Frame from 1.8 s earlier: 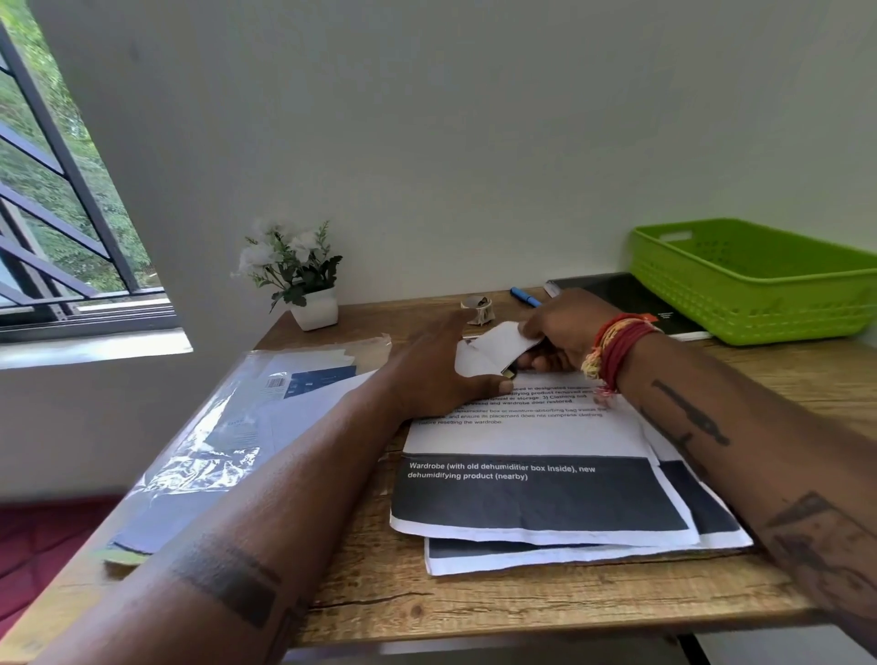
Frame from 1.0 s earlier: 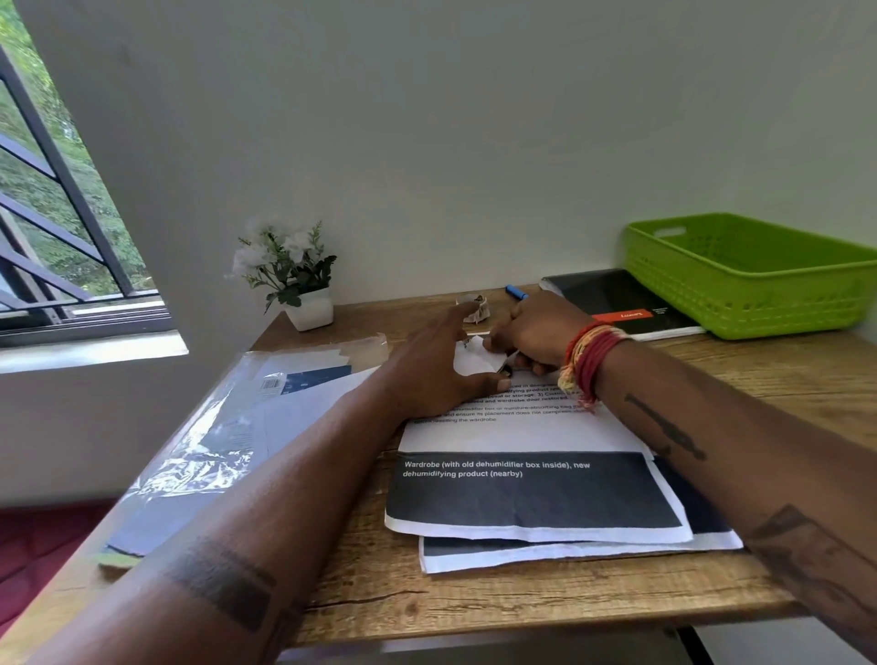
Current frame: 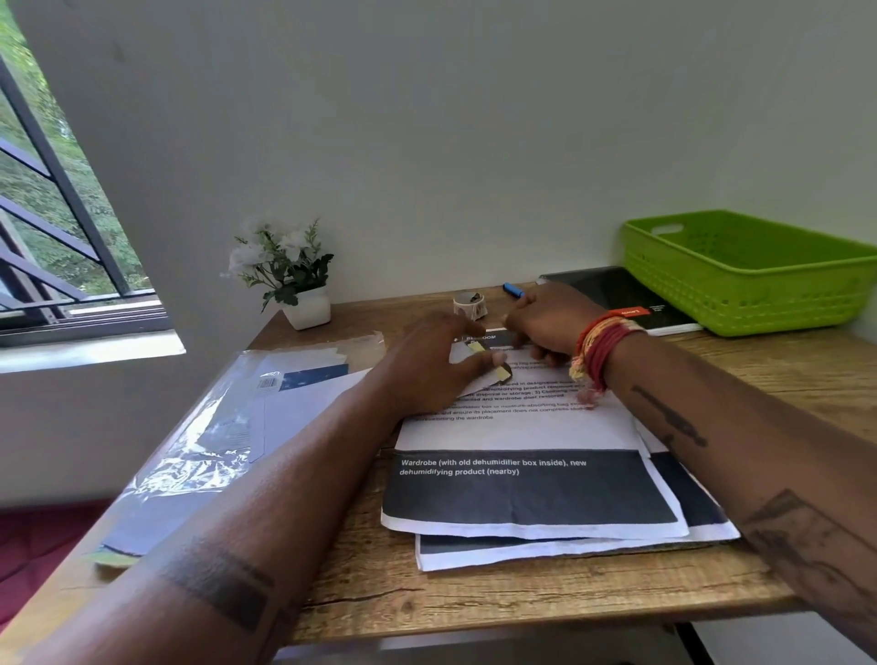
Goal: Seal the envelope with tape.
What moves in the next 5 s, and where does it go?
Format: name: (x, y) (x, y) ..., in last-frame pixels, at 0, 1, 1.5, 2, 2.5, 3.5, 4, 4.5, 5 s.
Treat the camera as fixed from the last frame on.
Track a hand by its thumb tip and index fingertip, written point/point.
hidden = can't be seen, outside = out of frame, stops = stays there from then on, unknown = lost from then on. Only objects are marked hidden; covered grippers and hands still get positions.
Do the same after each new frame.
white envelope: (333, 391) (331, 395) (338, 397) (332, 396) (328, 397) (340, 396) (351, 398) (362, 387) (381, 316)
left hand: (499, 357)/(484, 325) (442, 346)/(466, 341) (474, 349)/(466, 357) (489, 365)/(465, 352) (479, 355)/(451, 354) (468, 341)/(444, 337) (466, 336)/(452, 335) (463, 306)/(452, 313) (500, 185)/(483, 223)
right hand: (512, 319)/(515, 334) (471, 353)/(469, 357) (479, 368)/(506, 369) (474, 366)/(509, 375) (481, 385)/(505, 379) (477, 368)/(508, 366) (481, 378)/(497, 376) (483, 357)/(503, 361) (506, 226)/(503, 237)

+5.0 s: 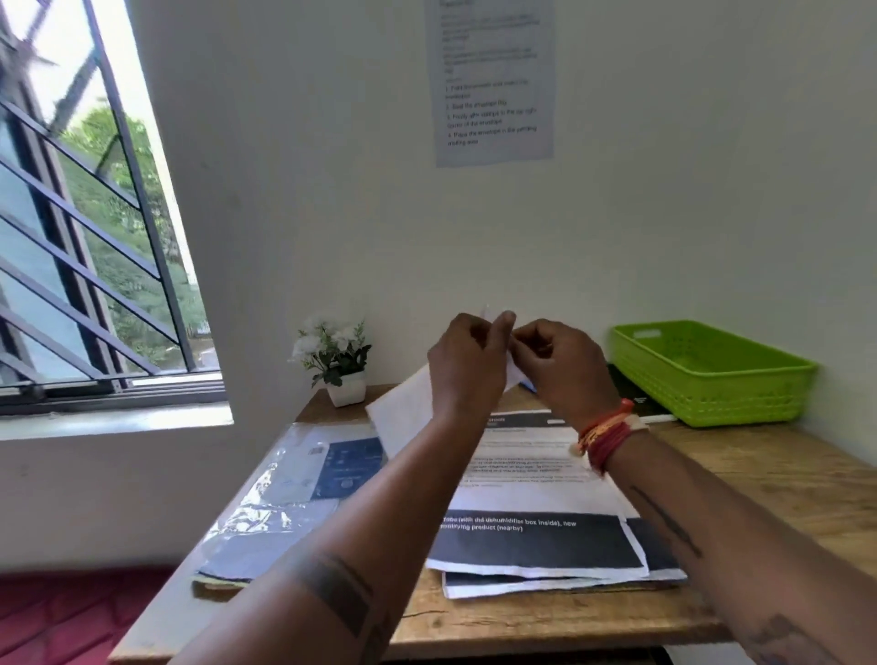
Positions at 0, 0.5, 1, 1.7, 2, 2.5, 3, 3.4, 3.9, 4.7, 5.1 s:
white envelope: (418, 399) (485, 396) (505, 465) (553, 482) (562, 481) (557, 468) (540, 453) stops
small roll of stamp tape: (483, 393) (483, 393) (483, 393) (483, 393) (483, 393) (483, 393) (484, 391) (495, 384) (504, 387) (494, 392) (490, 394)
small orange stamp: hidden hidden hidden hidden hidden hidden hidden hidden hidden (537, 387) (574, 399)
left hand: (506, 312)/(495, 335) (468, 370)/(464, 379) (470, 442)/(457, 422) (528, 462)/(516, 432) (527, 461)/(515, 433) (532, 463)/(518, 433) (468, 401)/(479, 381) (493, 391)/(489, 391) (505, 392)/(499, 395) (516, 377)/(522, 385) (553, 393)/(558, 405)
right hand: (511, 338)/(509, 346) (538, 408)/(509, 363) (513, 476)/(519, 440) (565, 464)/(571, 432) (590, 464)/(601, 431) (530, 417)/(530, 417) (501, 409)/(504, 417) (507, 392)/(507, 385) (514, 384)/(519, 384) (537, 381)/(538, 381) (576, 393)/(578, 393)

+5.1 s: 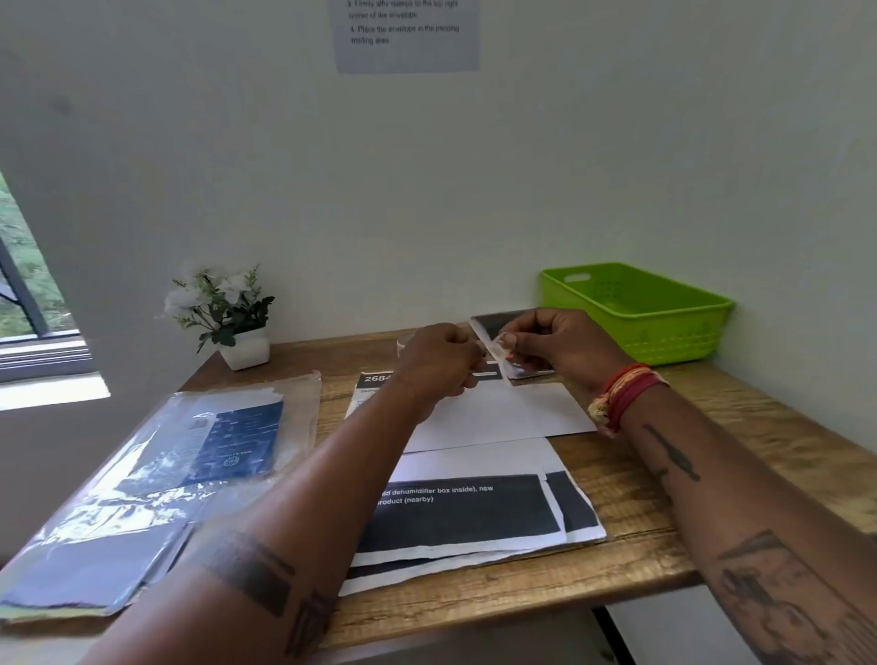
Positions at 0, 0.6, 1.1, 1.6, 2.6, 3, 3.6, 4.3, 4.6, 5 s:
white envelope: (486, 414) (486, 414) (516, 413) (537, 417) stops
small orange stamp: (499, 348) (513, 356) (544, 365) (551, 389) (546, 392) (554, 394) stops
left hand: (476, 342)/(481, 356) (505, 354)/(504, 365) (517, 380)/(520, 385) (538, 395)/(536, 391) (533, 395)/(555, 391) (515, 386)/(552, 391) (514, 388)/(550, 383) (518, 395)/(550, 381) (518, 396)/(556, 382) (503, 393)/(556, 391)
right hand: (500, 342)/(503, 341) (534, 326)/(519, 338) (549, 355)/(548, 355) (545, 381)/(542, 378) (541, 386)/(549, 386) (548, 387)/(561, 384) (545, 379)/(560, 387) (547, 382)/(560, 388) (546, 387)/(564, 396) (551, 385)/(556, 383)

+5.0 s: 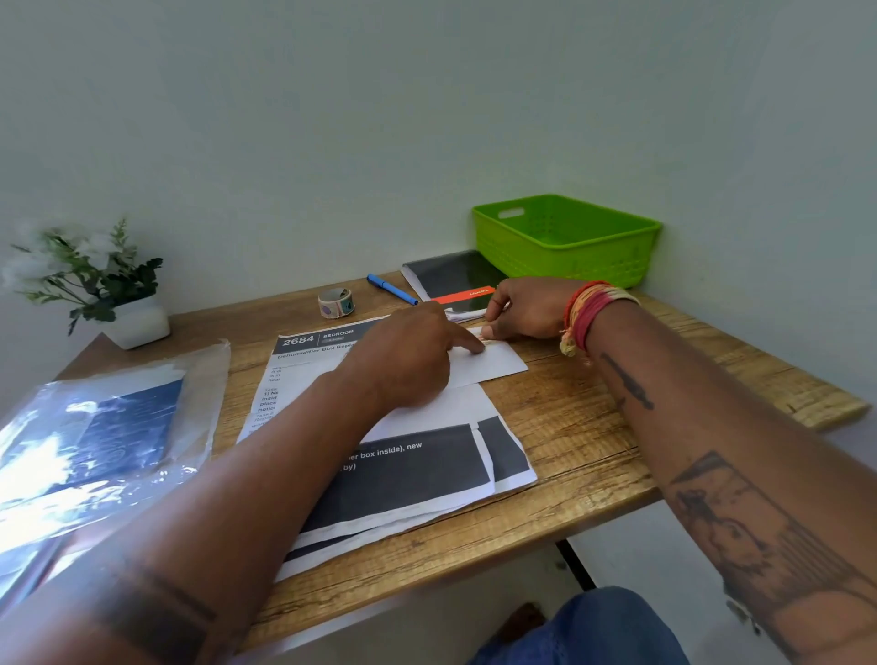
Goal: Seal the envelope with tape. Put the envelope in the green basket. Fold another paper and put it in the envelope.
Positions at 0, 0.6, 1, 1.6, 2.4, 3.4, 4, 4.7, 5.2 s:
white envelope: (462, 367) (467, 367) (440, 368) (423, 346) (425, 325) (581, 236) (591, 237) stops
small orange stamp: (486, 339) (482, 336) (482, 336) (473, 299) (484, 284) hidden hidden hidden hidden
printed sheet with wardrobe text: (404, 421) (404, 421) (404, 421) (404, 421) (404, 421) (404, 421) (404, 421) (342, 422) (308, 405)
left hand: (431, 342)/(487, 333) (443, 341)/(477, 328) (438, 336)/(416, 328) (416, 289)/(415, 292) (425, 270)/(424, 272) (554, 240)/(551, 221) (434, 288)/(440, 282) (358, 349)/(338, 341) (300, 314)/(275, 294)
right hand: (482, 328)/(488, 326) (499, 345)/(488, 319) (489, 311)/(485, 312) (465, 321)/(468, 291) (478, 306)/(480, 271) (649, 207)/(646, 207) (505, 237)/(523, 254) (360, 336)/(349, 309) (375, 296)/(375, 293)

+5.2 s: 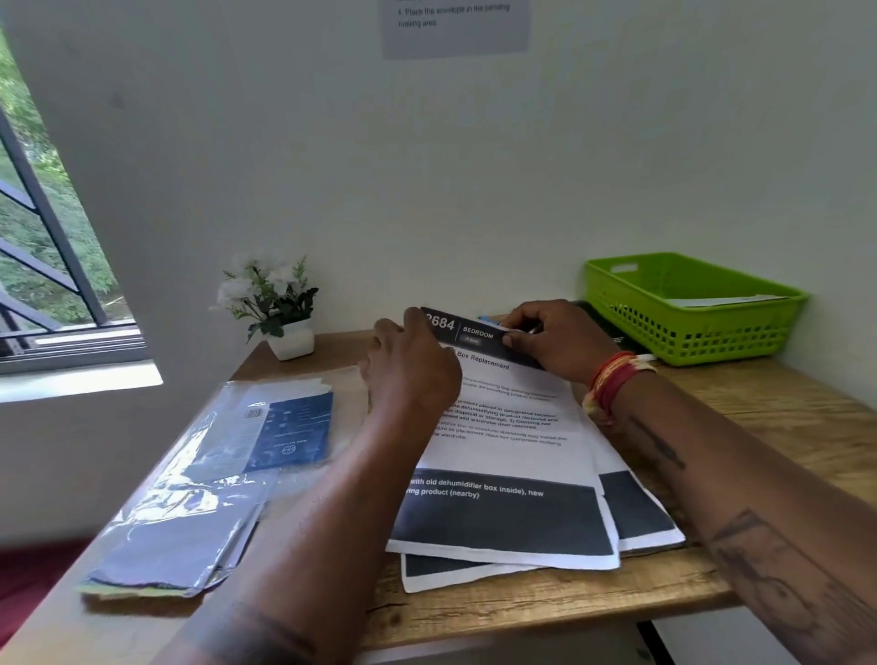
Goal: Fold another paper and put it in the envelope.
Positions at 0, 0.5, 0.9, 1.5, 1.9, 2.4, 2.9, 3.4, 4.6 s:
printed sheet with wardrobe text: (500, 432) (486, 417) (496, 399) (462, 424) (472, 430) (492, 438) (503, 445) (510, 442) (513, 444)
left hand: (443, 349)/(422, 329) (438, 306)/(426, 308) (459, 333)/(415, 327) (460, 351)/(461, 343) (455, 340)/(473, 325) (517, 377)/(513, 361) (535, 394)/(523, 367) stops
right hand: (504, 338)/(504, 336) (525, 330)/(527, 331) (555, 329)/(559, 332) (518, 326)/(516, 352) (519, 391)/(518, 387) (527, 371)/(533, 367) (526, 377)/(534, 371) (542, 400)/(555, 393) (549, 369)/(531, 370)

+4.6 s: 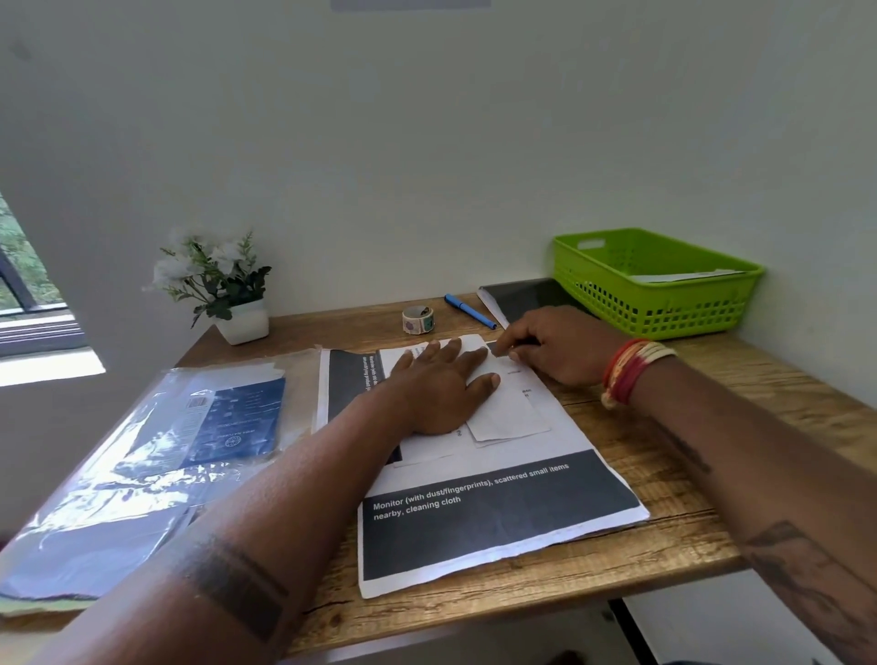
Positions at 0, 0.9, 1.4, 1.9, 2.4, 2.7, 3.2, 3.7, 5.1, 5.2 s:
right hand: (511, 348)/(493, 349) (511, 354)/(490, 353) (504, 345)/(479, 340) (496, 335)/(477, 335) (480, 333)/(468, 332) (470, 335)/(474, 333) (474, 319)/(474, 306) (476, 323)/(472, 315) (475, 320)/(489, 289) (482, 332)/(494, 301)

